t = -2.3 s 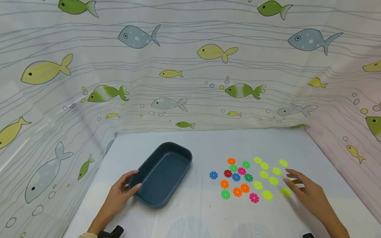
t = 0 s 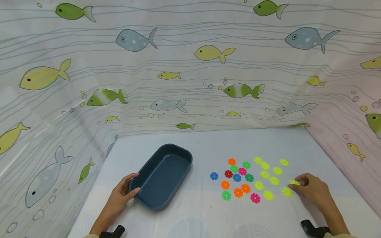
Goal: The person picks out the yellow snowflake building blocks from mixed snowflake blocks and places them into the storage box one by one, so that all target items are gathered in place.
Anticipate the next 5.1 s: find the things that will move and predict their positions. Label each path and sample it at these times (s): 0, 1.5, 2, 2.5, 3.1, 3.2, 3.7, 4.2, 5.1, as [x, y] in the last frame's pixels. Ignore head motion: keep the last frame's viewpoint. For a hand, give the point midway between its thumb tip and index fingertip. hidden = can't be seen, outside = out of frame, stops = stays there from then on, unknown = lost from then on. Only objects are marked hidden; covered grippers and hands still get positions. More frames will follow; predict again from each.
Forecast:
yellow snowflake block: [294, 182] [293, 181] [286, 174] [275, 167] [258, 160] [254, 160] [232, 154] [213, 154] [179, 162]
right hand: [291, 184] [289, 182] [280, 175] [270, 168] [253, 161] [250, 161] [229, 157] [209, 156] [175, 164]

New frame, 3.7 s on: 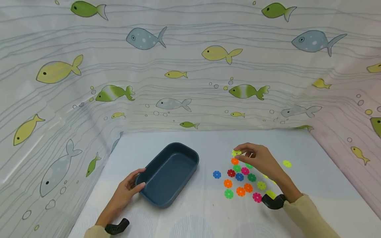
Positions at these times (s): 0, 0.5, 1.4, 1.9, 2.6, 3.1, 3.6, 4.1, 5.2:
yellow snowflake block: [236, 153] [217, 152] [185, 159] [174, 166] [160, 175] [153, 178] [149, 182] [150, 180] [148, 183]
right hand: [233, 156] [213, 154] [180, 161] [169, 167] [155, 177] [147, 181] [144, 185] [145, 182] [143, 186]

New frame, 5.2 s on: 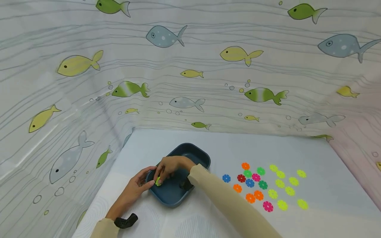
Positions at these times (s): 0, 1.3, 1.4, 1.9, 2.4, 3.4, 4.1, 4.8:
right hand: [153, 183] [154, 180] [155, 178] [165, 170] [185, 167] [227, 172] [262, 185] [289, 197]

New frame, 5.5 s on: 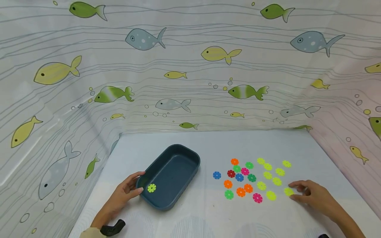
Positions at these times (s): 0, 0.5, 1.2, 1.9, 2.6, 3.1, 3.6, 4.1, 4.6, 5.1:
yellow snowflake block: [289, 192] [290, 193] [288, 192] [280, 180] [270, 171] [266, 170] [260, 168] [249, 165] [238, 163] [229, 162]
right hand: [288, 193] [286, 194] [285, 194] [280, 182] [270, 171] [265, 170] [257, 168] [248, 165] [237, 162] [226, 162]

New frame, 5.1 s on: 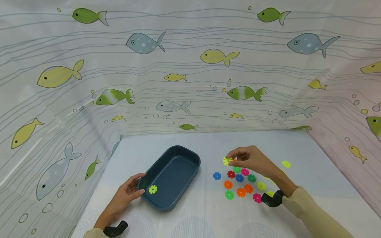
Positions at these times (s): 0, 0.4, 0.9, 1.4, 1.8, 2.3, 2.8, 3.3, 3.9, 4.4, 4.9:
yellow snowflake block: [227, 161] [216, 160] [201, 160] [183, 165] [173, 167] [164, 171] [159, 174] [156, 178] [158, 179] stops
right hand: [226, 162] [214, 162] [198, 162] [180, 166] [170, 168] [160, 172] [154, 174] [151, 178] [153, 180] [153, 182] [150, 175]

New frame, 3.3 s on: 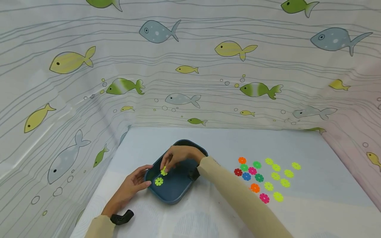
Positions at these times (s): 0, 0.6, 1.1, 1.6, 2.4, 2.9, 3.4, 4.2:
right hand: [159, 171] [161, 173] [160, 175] [158, 168] [182, 156] [210, 155] [238, 163] [268, 177]

